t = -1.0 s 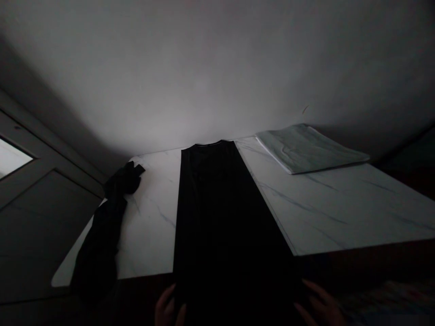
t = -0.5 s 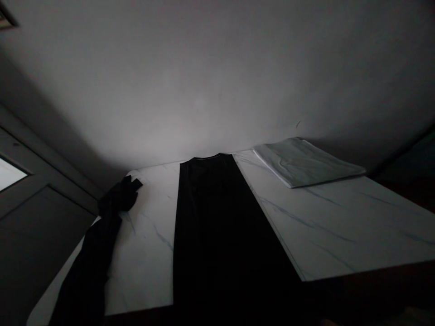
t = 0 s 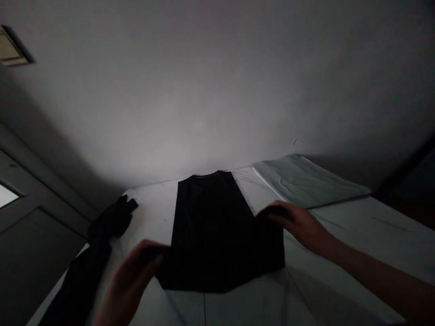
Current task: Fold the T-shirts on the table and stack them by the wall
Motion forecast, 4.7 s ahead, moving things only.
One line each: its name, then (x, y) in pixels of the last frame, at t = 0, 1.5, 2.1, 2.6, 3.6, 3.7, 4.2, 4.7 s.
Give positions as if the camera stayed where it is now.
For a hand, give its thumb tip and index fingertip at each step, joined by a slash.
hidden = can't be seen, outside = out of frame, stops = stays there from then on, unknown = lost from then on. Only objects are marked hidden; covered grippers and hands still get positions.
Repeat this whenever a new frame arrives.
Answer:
black T-shirt: (214, 237) (210, 205) (247, 132) (354, 154) (292, 184) (293, 183) (302, 174) (312, 176)
right hand: (266, 214)/(262, 215) (224, 168)/(226, 171) (290, 105)/(289, 117) (399, 84)/(389, 98) (304, 158)/(310, 163) (307, 160)/(313, 165) (335, 173)/(340, 178) unknown

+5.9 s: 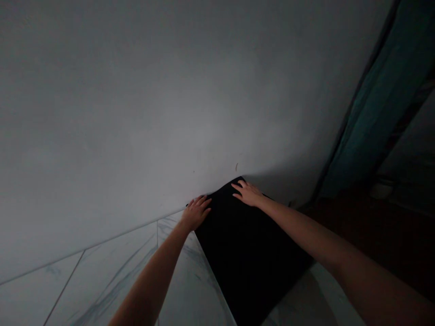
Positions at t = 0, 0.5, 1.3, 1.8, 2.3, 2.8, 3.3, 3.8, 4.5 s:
left hand: (210, 209)/(212, 201) (213, 255)/(209, 238) (231, 287)/(219, 279) (197, 223)/(195, 227) (200, 208)/(195, 212) (200, 205)/(198, 209) (197, 208)/(190, 211) (194, 208)/(189, 209) (210, 210)/(208, 200)
right hand: (233, 194)/(231, 185) (268, 204)/(270, 204) (308, 228)/(321, 239) (279, 210)/(281, 209) (254, 191)/(256, 195) (248, 186)/(250, 189) (249, 188)/(249, 189) (251, 188)/(252, 188) (235, 192)/(235, 184)

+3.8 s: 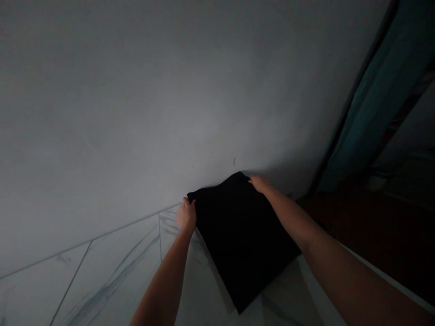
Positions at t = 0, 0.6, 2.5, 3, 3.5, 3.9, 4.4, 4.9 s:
black T-shirt: (241, 235) (252, 229) stops
left hand: (193, 201)/(189, 202) (209, 203)/(207, 194) unknown
right hand: (248, 181)/(249, 182) (233, 185)/(233, 178) unknown

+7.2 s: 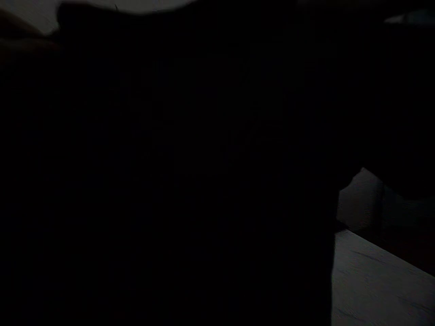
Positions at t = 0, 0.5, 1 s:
black T-shirt: hidden (132, 201) (159, 211)

